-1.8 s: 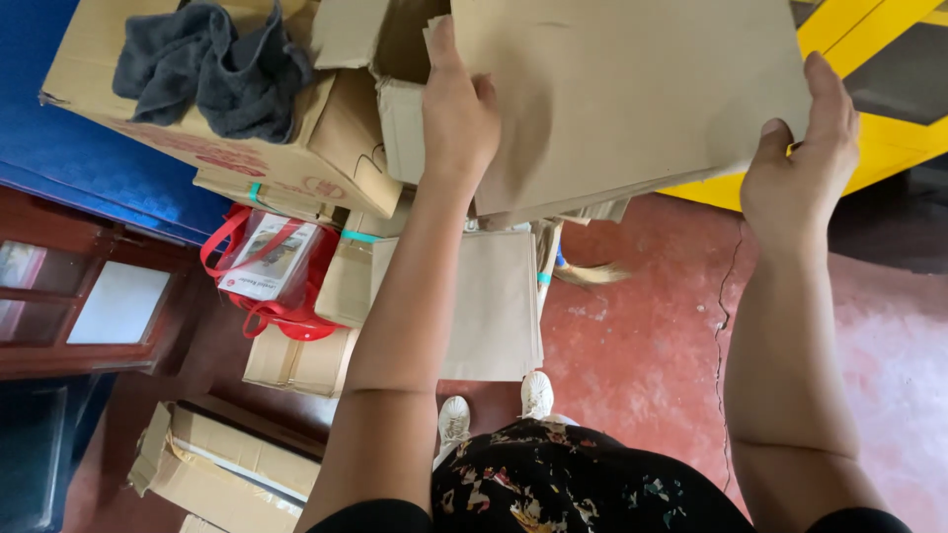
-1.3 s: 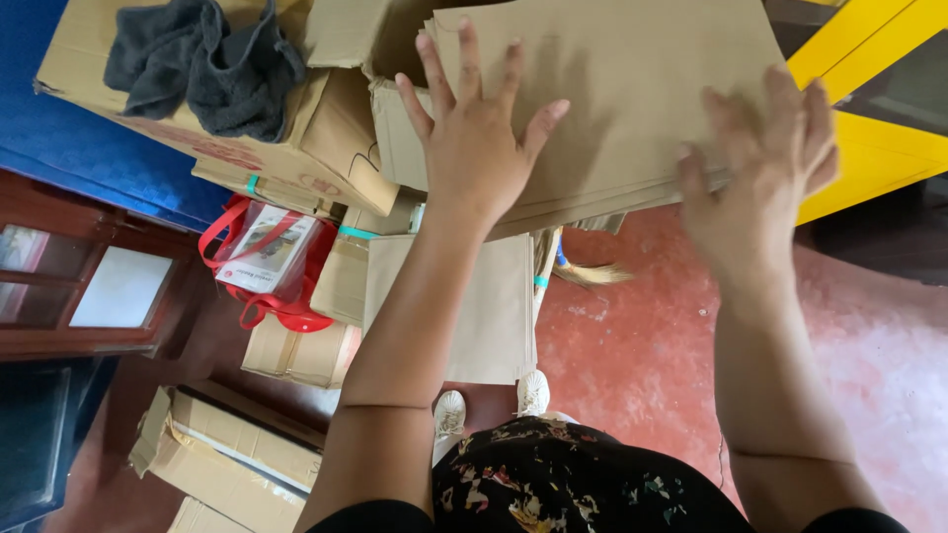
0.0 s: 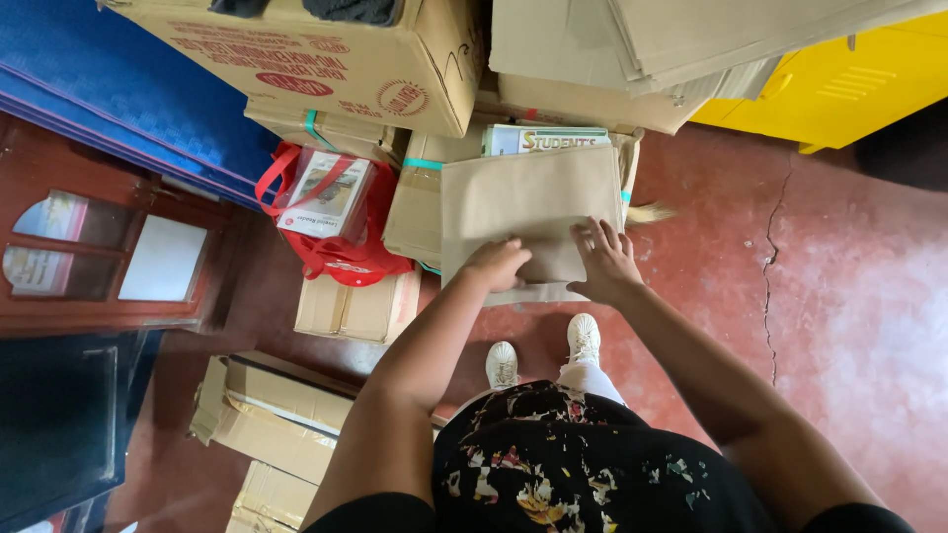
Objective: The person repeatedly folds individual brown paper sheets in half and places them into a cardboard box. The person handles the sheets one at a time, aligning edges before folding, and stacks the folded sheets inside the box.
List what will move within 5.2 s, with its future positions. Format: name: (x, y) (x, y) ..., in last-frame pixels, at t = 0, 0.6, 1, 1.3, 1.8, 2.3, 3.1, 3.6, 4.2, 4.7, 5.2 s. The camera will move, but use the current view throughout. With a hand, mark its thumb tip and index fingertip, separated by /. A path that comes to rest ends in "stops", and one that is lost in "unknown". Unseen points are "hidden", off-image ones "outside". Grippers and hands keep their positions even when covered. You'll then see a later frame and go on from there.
brown paper sheet: (530, 215) (564, 206) (618, 141) (671, 44) outside (750, 9) (750, 9) (750, 9) hidden hidden hidden
brown paper sheet: hidden (543, 258) (543, 258) (543, 258) (543, 258) (543, 258) (533, 210) (572, 180) (636, 94) outside (709, 25)
left hand: (524, 286)/(526, 264) (499, 191)/(498, 186) (447, 212)/(439, 223) (505, 113)/(480, 82) outside outside (518, 264)/(521, 263) (469, 201)/(457, 189) (528, 133)/(523, 108) outside (562, 82)/(538, 64)
right hand: (568, 291)/(573, 228) (652, 213)/(656, 208) (802, 157)/(815, 162) (886, 104)/(920, 50) outside (856, 1)/outside (577, 286)/(572, 233) (682, 176)/(689, 169) (805, 160)/(866, 92) outside (768, 170)/(762, 194)

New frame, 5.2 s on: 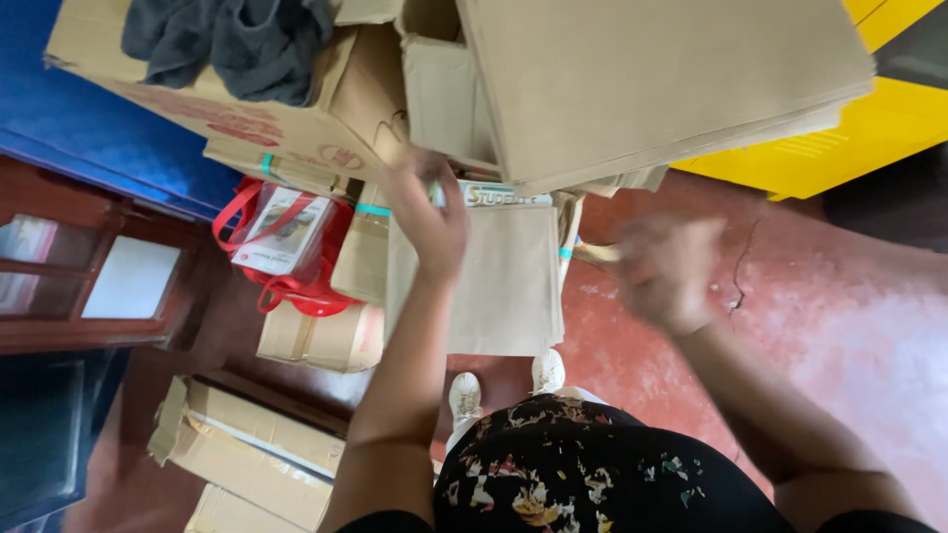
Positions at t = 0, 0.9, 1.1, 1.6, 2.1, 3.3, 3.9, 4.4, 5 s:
bunch of brown paper sheets: (496, 281) (481, 256) (483, 236) (464, 225) (478, 248) (469, 240) (471, 245) (460, 248) (472, 238)
left hand: (447, 168)/(423, 154) (458, 289)/(468, 282) (442, 236)/(442, 236) (445, 263)/(448, 264) (476, 312)/(474, 292) (438, 259)/(449, 252) (454, 308)/(469, 298) (491, 340)/(496, 285) (450, 258)/(447, 263)
right hand: (633, 251)/(629, 271) (530, 298)/(517, 276) (521, 245)/(518, 238) (541, 264)/(523, 253) (535, 317)/(529, 283) (536, 259)/(533, 241) (544, 320)/(552, 314) (515, 305)/(520, 301) (519, 308)/(527, 306)

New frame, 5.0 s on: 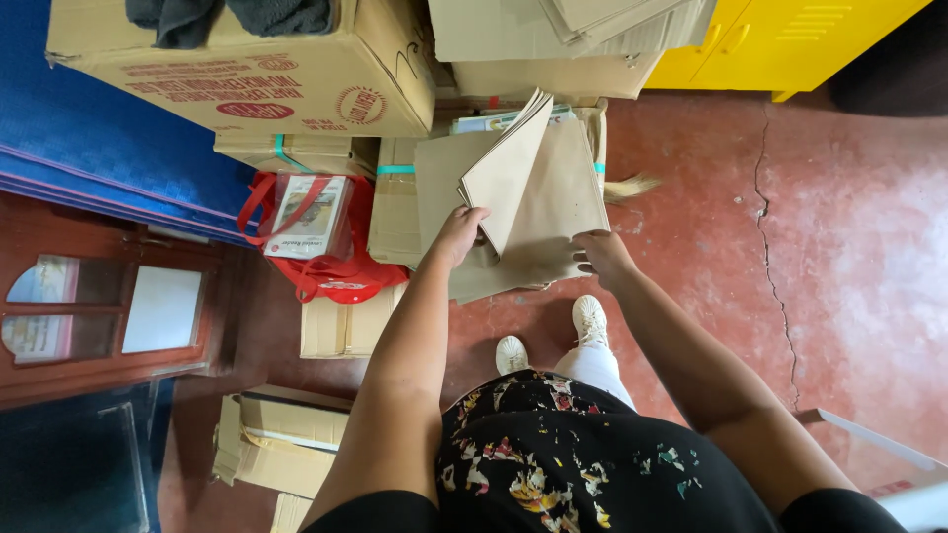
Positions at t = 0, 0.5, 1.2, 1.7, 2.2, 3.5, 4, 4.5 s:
bunch of brown paper sheets: (504, 181) (512, 179) (520, 182) (511, 174) (506, 170) (522, 168) (575, 18) outside
left hand: (487, 204)/(483, 213) (531, 233)/(518, 244) (533, 238)/(524, 236) (492, 197)/(476, 221) (476, 174)/(482, 170) (431, 212)/(423, 206) (416, 60)/outside outside
right hand: (572, 239)/(577, 237) (527, 221)/(548, 189) (532, 220)/(555, 186) (594, 224)/(609, 204) (552, 168)/(552, 151) (620, 182)/(622, 176) outside outside

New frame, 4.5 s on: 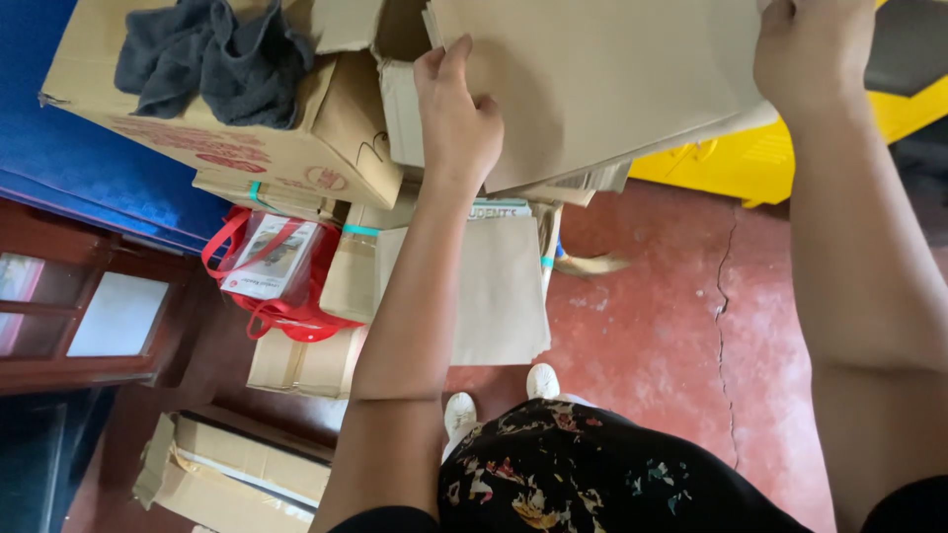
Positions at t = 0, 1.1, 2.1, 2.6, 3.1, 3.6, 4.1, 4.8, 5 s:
bunch of brown paper sheets: (607, 74) (595, 115) (595, 115) hidden hidden hidden hidden hidden hidden
brown paper sheet: (489, 292) (478, 272) (451, 231) (469, 151) (580, 93) (469, 168) stops
bunch of brown paper sheets: hidden hidden (470, 287) (470, 287) (470, 287) (470, 287) (452, 266) (460, 263) (460, 263)
left hand: (477, 97)/(464, 41) (508, 317)/(510, 304) (369, 227)/(323, 177) (392, 172)/(384, 151) (474, 103)/(455, 70) (511, 333)/(515, 286) (460, 264)/(463, 263) (470, 280)/(467, 277) (476, 287)/(475, 285)
right hand: outside/(793, 2) (556, 321)/(557, 290) (575, 248)/(576, 249) (668, 118)/(684, 103) unknown

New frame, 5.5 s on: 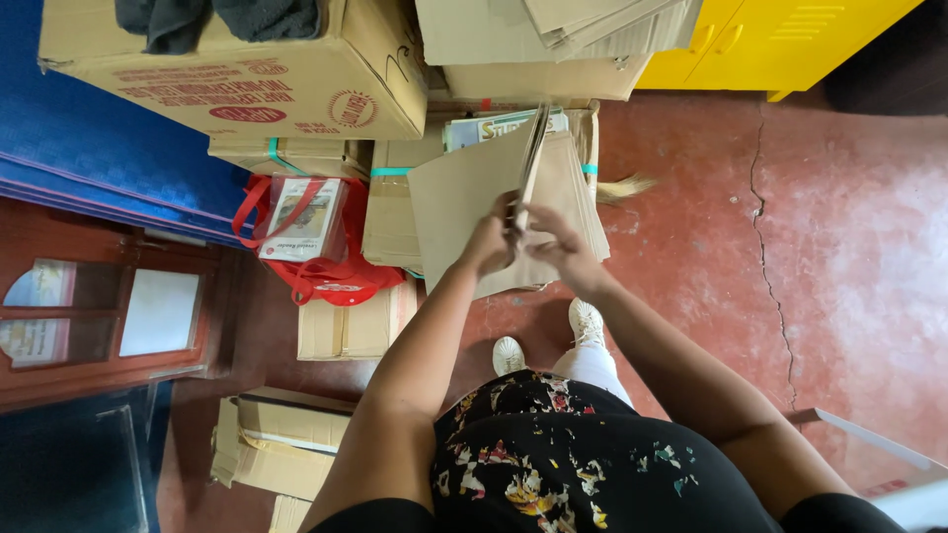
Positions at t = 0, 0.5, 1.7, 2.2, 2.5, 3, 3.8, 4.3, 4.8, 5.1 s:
bunch of brown paper sheets: (504, 185) (496, 180) (537, 169) (543, 178) (544, 179) (539, 168) (582, 117) outside outside outside
left hand: (527, 232)/(521, 192) (482, 210)/(475, 199) (397, 190)/(389, 161) (429, 191)/(436, 172) (447, 214)/(443, 194) (453, 216)/(441, 189) (426, 151)/(398, 123) outside outside outside
right hand: (528, 248)/(523, 221) (525, 262)/(519, 250) (631, 161)/(635, 154) (640, 174)/(651, 151) (624, 191)/(636, 167) (604, 185)/(626, 131) (733, 126)/(741, 115) unknown

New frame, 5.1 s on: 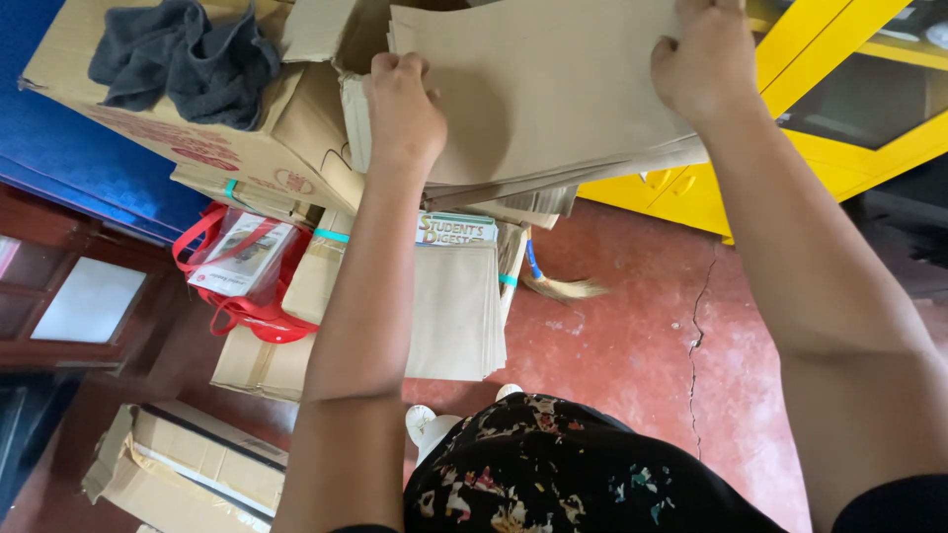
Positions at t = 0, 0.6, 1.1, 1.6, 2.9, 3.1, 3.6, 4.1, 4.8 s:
bunch of brown paper sheets: (541, 86) (386, 203) stops
bunch of brown paper sheets: (449, 311) (449, 311) (449, 311) (447, 284) (450, 288) (457, 275) (460, 257) (467, 261) (470, 263)
left hand: (425, 91)/(425, 72) (323, 111)/(297, 83) (433, 348)/(455, 309) (406, 294)/(420, 285) (417, 339)/(423, 334) (397, 300)/(413, 296) (363, 244)/(359, 228) (364, 252)/(359, 227) (378, 275)/(367, 255)
right hand: (667, 41)/(685, 13) (568, 195)/(609, 169) (493, 342)/(486, 308) (471, 298)/(472, 288) (481, 364)/(480, 322) (499, 308)/(502, 302) (511, 259)/(520, 241) (526, 277)/(549, 237) (518, 279)/(532, 257)

